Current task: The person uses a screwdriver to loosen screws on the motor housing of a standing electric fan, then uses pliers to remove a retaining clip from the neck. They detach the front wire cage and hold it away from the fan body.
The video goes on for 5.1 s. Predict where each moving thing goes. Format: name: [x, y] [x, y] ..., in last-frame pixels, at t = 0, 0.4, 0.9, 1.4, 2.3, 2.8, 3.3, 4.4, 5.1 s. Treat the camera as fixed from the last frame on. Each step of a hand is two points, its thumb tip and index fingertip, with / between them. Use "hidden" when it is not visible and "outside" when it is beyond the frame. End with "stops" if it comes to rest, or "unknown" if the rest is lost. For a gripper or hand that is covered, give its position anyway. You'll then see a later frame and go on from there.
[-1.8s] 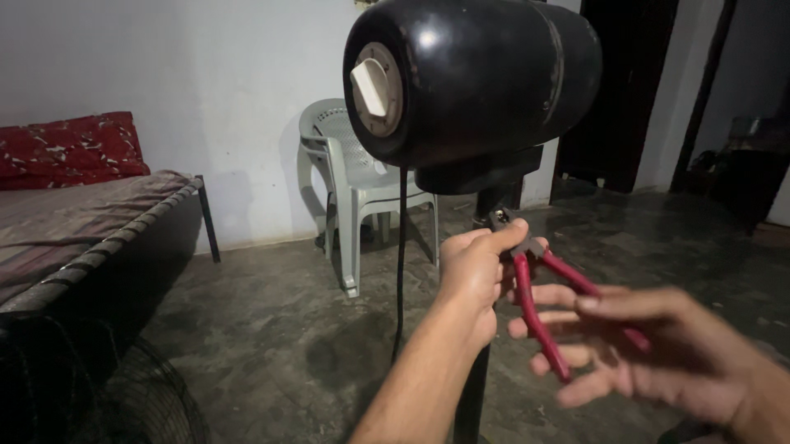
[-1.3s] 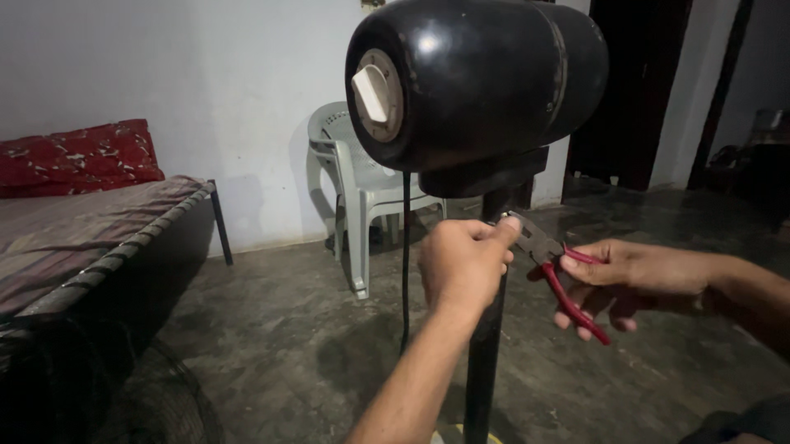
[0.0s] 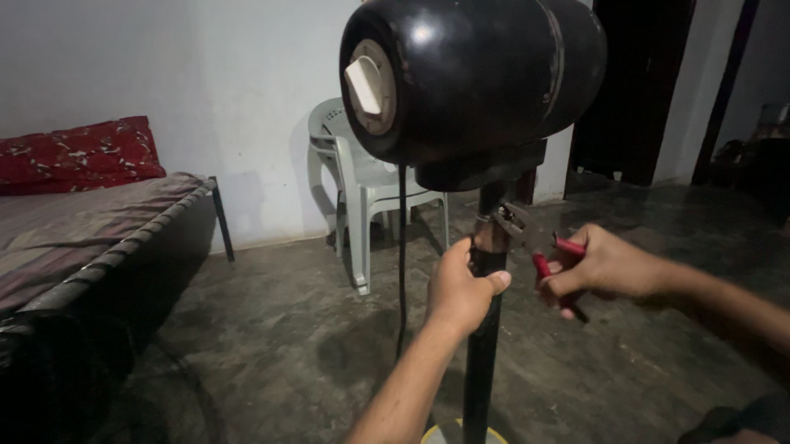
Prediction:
red-handled pliers: [541, 249] [550, 316] outside outside outside outside hidden outside hidden
black wire fan guard with open center ring: [123, 385] [123, 385] [123, 385] [123, 385] [123, 385] [123, 385] [123, 385] outside outside
left hand: [507, 277]/[492, 253] [506, 232]/[483, 213] [506, 217]/[500, 215] [507, 304]/[505, 286] outside outside outside outside outside
right hand: [541, 292]/[551, 289] [551, 308]/[533, 338] [641, 415]/[621, 432] [718, 406]/[697, 426] outside outside outside outside outside

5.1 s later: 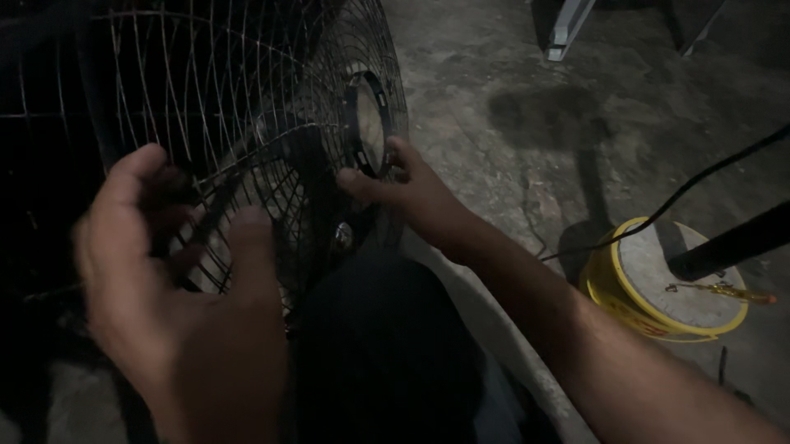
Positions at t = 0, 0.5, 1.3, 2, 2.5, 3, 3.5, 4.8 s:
black wire fan guard with open center ring: [302, 136] [295, 147] [314, 125] [397, 74] [471, 71] [546, 33] [542, 80] outside
left hand: [241, 221]/[148, 157] [231, 216]/[148, 165] [285, 224]/[256, 200] [295, 178]/[282, 161] [409, 112]/[435, 137] [555, 56]/[573, 86] [584, 177]/[585, 198] outside
right hand: [347, 179]/[382, 147] [328, 208]/[371, 156] [377, 144]/[365, 166] [422, 127]/[403, 140] [501, 108]/[483, 124] outside [631, 51]/[689, 12] unknown

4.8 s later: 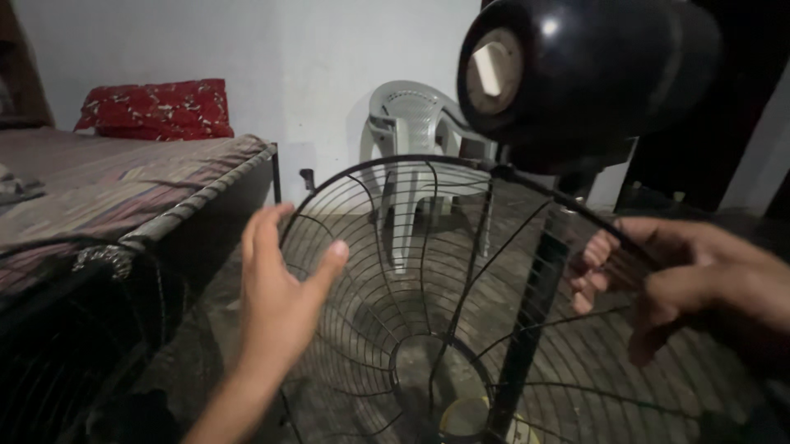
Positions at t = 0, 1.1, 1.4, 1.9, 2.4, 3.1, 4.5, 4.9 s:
black wire fan guard with open center ring: [451, 345] [600, 324] [618, 315] [627, 304] [645, 275] [734, 282] outside outside
black fan motor housing: [586, 74] [586, 74] [586, 74] [586, 74] [586, 74] [586, 65] [552, 66] [577, 38]
left hand: [343, 241]/[291, 196] [612, 114]/[574, 140] [634, 95]/[593, 126] [692, 50]/[621, 113] outside/[682, 23] [586, 55]/outside [484, 39]/[474, 6] outside
right hand: [643, 300]/[593, 256] outside/[776, 201] outside [570, 318]/[569, 346] [592, 265]/[573, 276] [707, 269]/[678, 248] outside outside/[770, 31]

